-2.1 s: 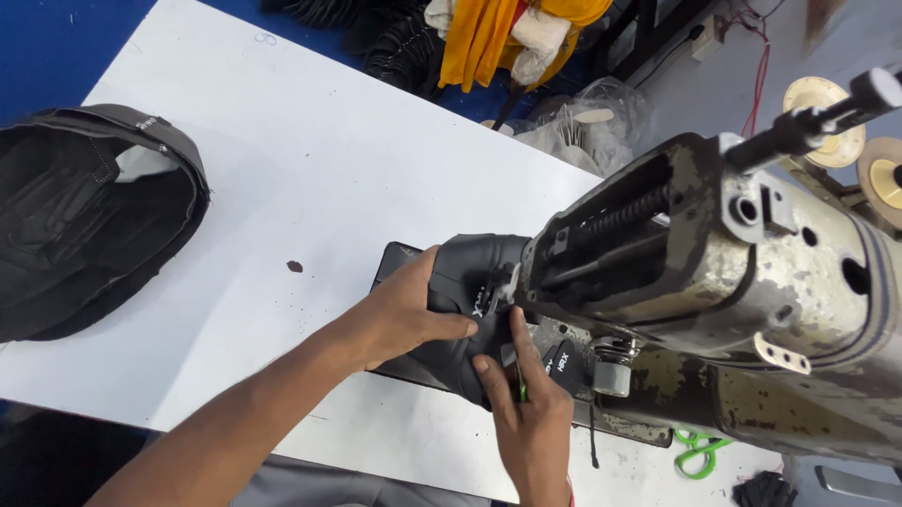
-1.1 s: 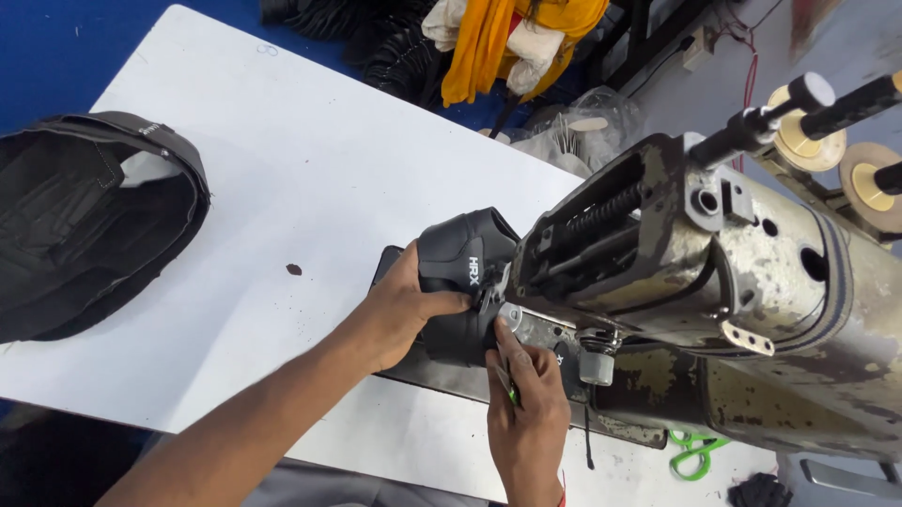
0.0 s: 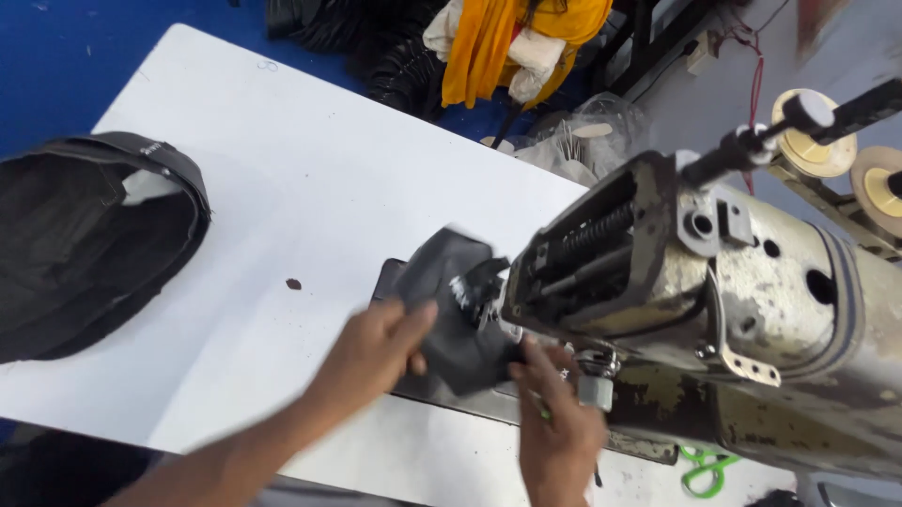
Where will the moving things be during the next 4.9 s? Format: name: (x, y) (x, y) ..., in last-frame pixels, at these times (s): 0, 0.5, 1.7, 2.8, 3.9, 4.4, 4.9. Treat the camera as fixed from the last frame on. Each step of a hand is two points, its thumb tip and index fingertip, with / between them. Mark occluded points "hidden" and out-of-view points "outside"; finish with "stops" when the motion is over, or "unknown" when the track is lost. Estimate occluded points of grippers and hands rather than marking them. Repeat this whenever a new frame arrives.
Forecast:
black shoe upper: (454, 310) (450, 337) (466, 324) (464, 288) (466, 298) stops
black shoe upper: (93, 246) (93, 246) (93, 246) (93, 246) (117, 271) (288, 430) (369, 426)
black HRX logo patch: (546, 384) (546, 384) (546, 384) (546, 384) (579, 442) (582, 470) (551, 489)
green thread snips: (543, 408) (506, 418) hidden (510, 442) (626, 468) outside outside
left hand: (435, 319)/(416, 350) (465, 307)/(473, 253) (469, 333)/(466, 287) (483, 285)/(498, 254) (23, 292)/outside (204, 365)/(201, 305) outside/(406, 465)
right hand: (512, 373)/(526, 339) (475, 395)/(494, 350) (520, 360)/(510, 332) (498, 425)/(500, 405) (593, 446)/(622, 430) (596, 487)/(605, 474) (570, 493)/(570, 481)

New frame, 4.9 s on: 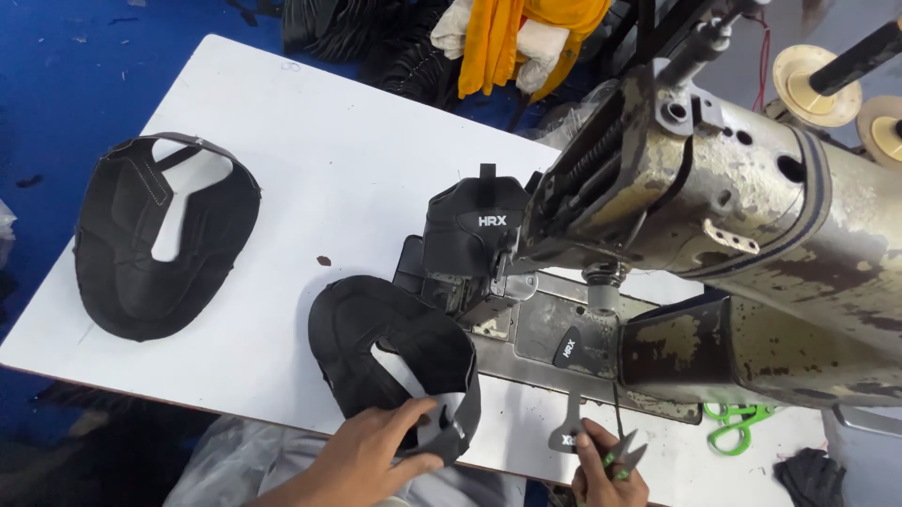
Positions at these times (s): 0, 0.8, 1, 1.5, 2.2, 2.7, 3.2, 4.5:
black shoe upper: (395, 366) (492, 439) (493, 423) (522, 408) (514, 409) (505, 415) (499, 419) (489, 422)
black HRX logo patch: (569, 430) (561, 469) (557, 448) (499, 449) (503, 450) (502, 431) (493, 431) (483, 435)
green thread snips: (622, 458) (616, 447) (624, 426) (569, 474) (582, 452) (613, 432) (581, 403) (584, 412)
left hand: (436, 466)/(431, 404) outside/(469, 465) (486, 444)/(456, 398) (507, 413)/(496, 391) (514, 432)/(486, 414) (507, 407)/(485, 391) (500, 406)/(476, 396) (487, 403)/(481, 398)
right hand: (589, 437)/(589, 429) (579, 473)/(582, 468) (578, 432)/(576, 425) (525, 451)/(549, 427) (523, 451)/(562, 422) (559, 409)/(571, 379) (511, 420)/(556, 384) (512, 434)/(549, 401)

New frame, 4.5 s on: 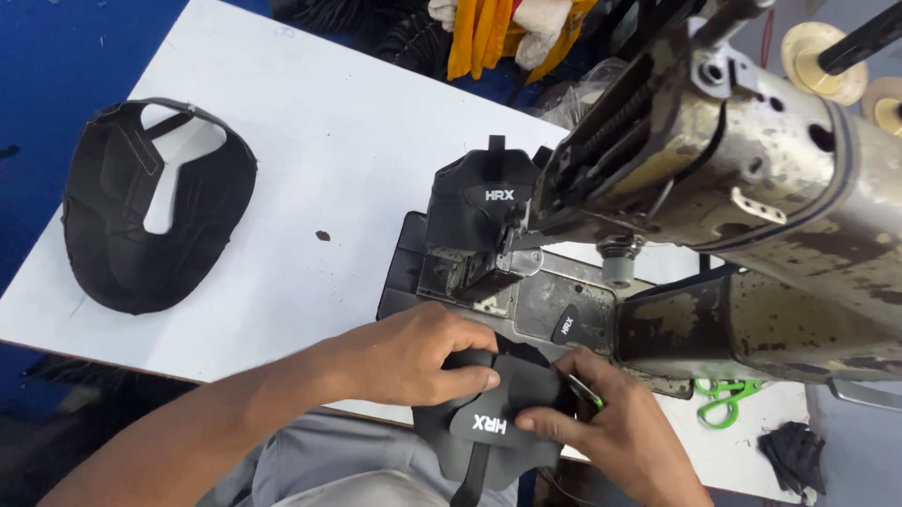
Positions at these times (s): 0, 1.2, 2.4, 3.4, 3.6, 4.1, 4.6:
black shoe upper: (493, 404) (483, 289) (479, 280) (476, 271) (472, 273) (478, 274) (474, 267)
black HRX logo patch: (489, 417) (483, 289) (478, 266) (474, 229) (474, 224) (464, 241) (458, 241)
green thread snips: (585, 393) hidden (553, 268) (544, 273) (539, 274) hidden hidden
left hand: (492, 385)/(484, 380) (479, 250)/(472, 261) (464, 243)/(443, 207) (477, 235)/(479, 186) (475, 233)/(481, 188) (470, 246)/(449, 208) (458, 252)/(433, 216)
right hand: (515, 415)/(549, 382) (503, 279)/(523, 268) (501, 277)/(520, 259) (505, 260)/(527, 242) (507, 255)/(530, 240) (532, 247)/(516, 231) (504, 218)/(501, 213)

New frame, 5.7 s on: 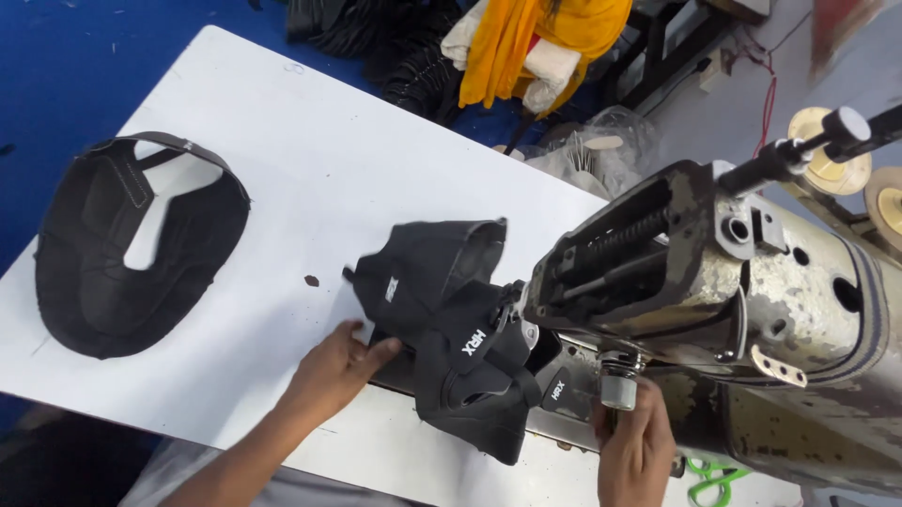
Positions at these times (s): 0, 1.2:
black shoe upper: (423, 270) (432, 157)
black shoe upper: (476, 369) (458, 384)
left hand: (394, 340)/(365, 345) (343, 233)/(319, 173)
right hand: (636, 386)/(611, 382) (421, 325)/(465, 323)

